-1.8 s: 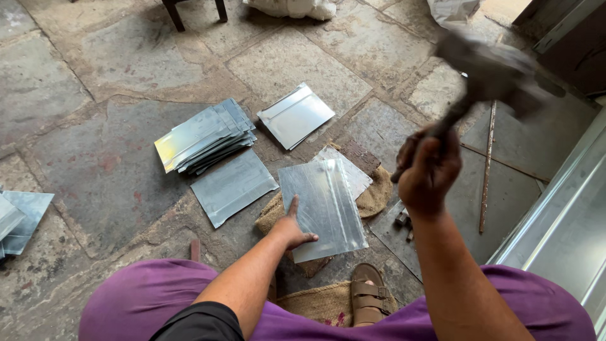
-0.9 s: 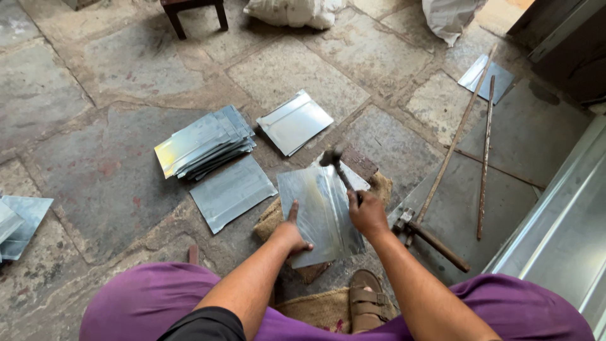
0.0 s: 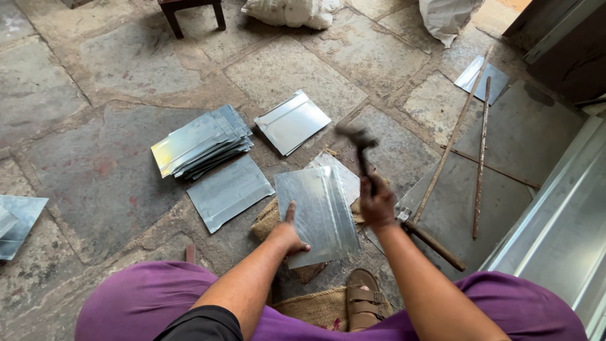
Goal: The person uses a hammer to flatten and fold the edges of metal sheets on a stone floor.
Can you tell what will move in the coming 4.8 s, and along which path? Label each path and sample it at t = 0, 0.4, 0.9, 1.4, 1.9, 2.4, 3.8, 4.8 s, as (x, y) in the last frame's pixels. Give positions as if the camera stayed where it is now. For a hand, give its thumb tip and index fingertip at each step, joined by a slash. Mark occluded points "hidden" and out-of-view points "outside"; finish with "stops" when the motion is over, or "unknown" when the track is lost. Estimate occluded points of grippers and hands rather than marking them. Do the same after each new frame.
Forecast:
ball-peen hammer: (362, 156) (358, 145) (360, 143) (342, 169) (346, 181) (341, 186) (339, 196) (440, 106)
metal sheet with black stamp: (316, 215) (316, 215) (306, 208) (304, 204) (301, 198) (296, 195) (275, 189) (303, 203)
left hand: (313, 250)/(288, 194) (311, 250)/(286, 194) (298, 240)/(277, 188) (297, 234)/(272, 185) (295, 227)/(268, 184) (292, 222)/(263, 183) (256, 179)/(252, 179) (272, 196)/(282, 188)
right hand: (364, 178)/(363, 181) (364, 173)/(365, 172) (367, 168)/(368, 172) (355, 191)/(360, 194) (353, 200)/(357, 205) (356, 200)/(358, 199) (335, 217)/(349, 195) (420, 136)/(418, 142)

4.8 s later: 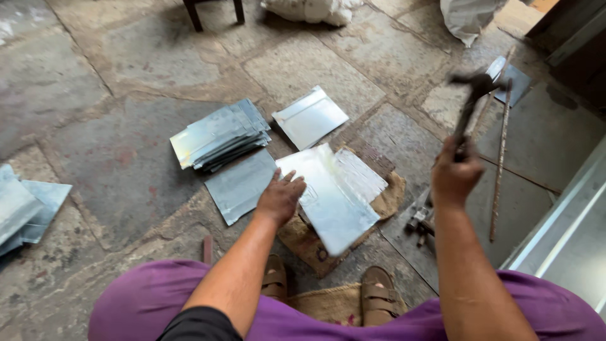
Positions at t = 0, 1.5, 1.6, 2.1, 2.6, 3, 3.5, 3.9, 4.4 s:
ball-peen hammer: (469, 107) (402, 163) (413, 169) (408, 176) (376, 209) (449, 157) (391, 177) (366, 195) (363, 198)
metal sheet with black stamp: (327, 197) (322, 179) (322, 178) (317, 175) (315, 176) (327, 184) stops
left hand: (298, 189)/(306, 182) (326, 199)/(290, 162) (325, 200)/(290, 164) (319, 197)/(289, 160) (320, 196)/(287, 158) (328, 206)/(299, 166) (328, 206)/(302, 167) (329, 209)/(305, 166) (329, 213)/(304, 171)
right hand: (447, 135)/(444, 141) (400, 186)/(406, 173) (402, 191)/(407, 180) (402, 195)/(408, 180) (386, 228)/(388, 214) (427, 184)/(432, 172) (395, 197)/(401, 178) (374, 212)/(375, 198) (372, 208)/(370, 193)

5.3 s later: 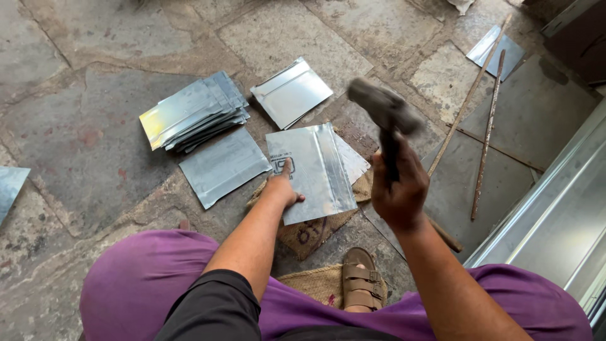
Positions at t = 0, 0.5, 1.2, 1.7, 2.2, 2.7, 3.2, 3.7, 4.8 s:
ball-peen hammer: (387, 131) (360, 128) (374, 119) (340, 124) (327, 144) (327, 155) (327, 154) (343, 168) (289, 220)
metal sheet with black stamp: (310, 173) (311, 175) (311, 178) (312, 181) (309, 183) (308, 184) (304, 187) (272, 176) (164, 114)
left hand: (309, 201)/(286, 152) (309, 203)/(287, 153) (310, 205)/(286, 157) (309, 211)/(287, 162) (308, 213)/(286, 162) (309, 215)/(286, 164) (303, 218)/(283, 166) (260, 166)/(262, 141) (107, 122)/(86, 122)
right hand: (379, 162)/(392, 141) (366, 158)/(374, 133) (370, 154)/(381, 131) (355, 156)/(364, 127) (346, 168)/(348, 143) (340, 174)/(340, 157) (333, 166)/(333, 147) (335, 168)/(343, 153) (317, 151)/(333, 141)

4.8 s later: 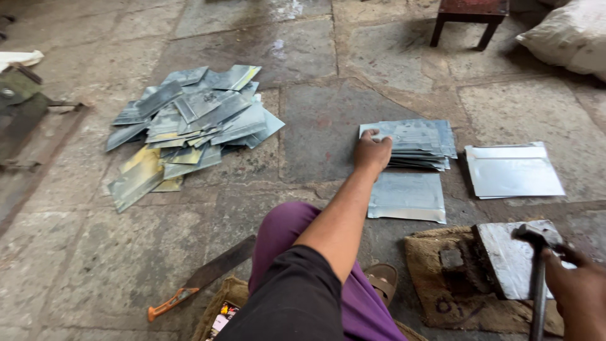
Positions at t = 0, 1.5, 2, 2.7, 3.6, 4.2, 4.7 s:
ball-peen hammer: (538, 265) (559, 237) outside outside outside outside outside
plain ridged metal sheet: (407, 196) (409, 195) (467, 181) (579, 277) outside (599, 276) (481, 220)
left hand: (396, 127)/(380, 121) (402, 215)/(401, 217) (460, 197)/(449, 192) (598, 270)/(590, 265) (579, 190)/(563, 210) (547, 254)/(515, 262) (466, 220)/(430, 226)
right hand: (539, 239)/(561, 241) (536, 304)/(539, 296) (537, 300)/(539, 286) outside outside outside (543, 305)/(561, 314)

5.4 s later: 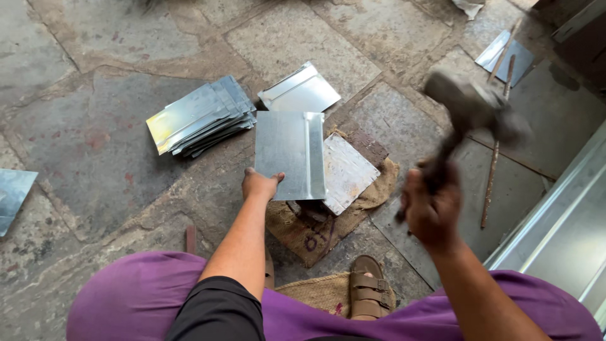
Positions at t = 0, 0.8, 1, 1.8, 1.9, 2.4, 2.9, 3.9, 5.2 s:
ball-peen hammer: (458, 131) (500, 181) (350, 192) (352, 173) (384, 155) (341, 178) (349, 194) (527, 182) (505, 203)
plain ridged metal sheet: (290, 155) (288, 154) (288, 154) (287, 152) (289, 153) (294, 157) (297, 161) (299, 174) (292, 182)
left hand: (284, 173)/(249, 169) (281, 172)/(246, 168) (281, 172)/(248, 169) (278, 169)/(251, 166) (279, 171)/(253, 167) (284, 174)/(256, 165) (285, 178)/(259, 167) (283, 188)/(257, 172) (278, 196)/(252, 180)
right hand: (411, 176)/(418, 174) (425, 191)/(421, 192) (353, 206)/(357, 206) (360, 203)/(362, 202) (378, 183)/(379, 185) (350, 209)/(354, 206) (354, 212)/(356, 209) (441, 186)/(430, 181) (421, 183)/(410, 186)

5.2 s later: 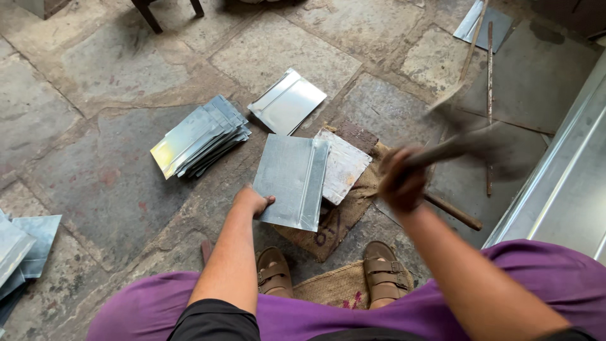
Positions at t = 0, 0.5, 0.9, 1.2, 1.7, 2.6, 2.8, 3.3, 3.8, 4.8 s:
ball-peen hammer: (454, 147) (447, 80) (345, 147) (460, 115) (379, 89) (340, 162) (381, 126) (368, 130) (338, 162) (340, 179)
plain ridged metal sheet: (291, 181) (288, 186) (284, 184) (284, 185) (294, 182) (278, 160) (278, 160) stops
left hand: (279, 197)/(253, 186) (276, 201)/(250, 192) (274, 202)/(255, 192) (273, 202)/(250, 195) (285, 194)/(259, 187) (278, 174)/(242, 180) (279, 172)/(240, 179) (281, 173)/(245, 179) stops
right hand: (402, 155)/(394, 160) (400, 132)/(399, 140) (356, 176)/(359, 177) (394, 139)/(392, 149) (372, 137)/(372, 143) (353, 189)/(355, 177) (378, 166)/(382, 147) (374, 167)/(374, 152) (352, 188)/(354, 174) (349, 194)/(349, 175)

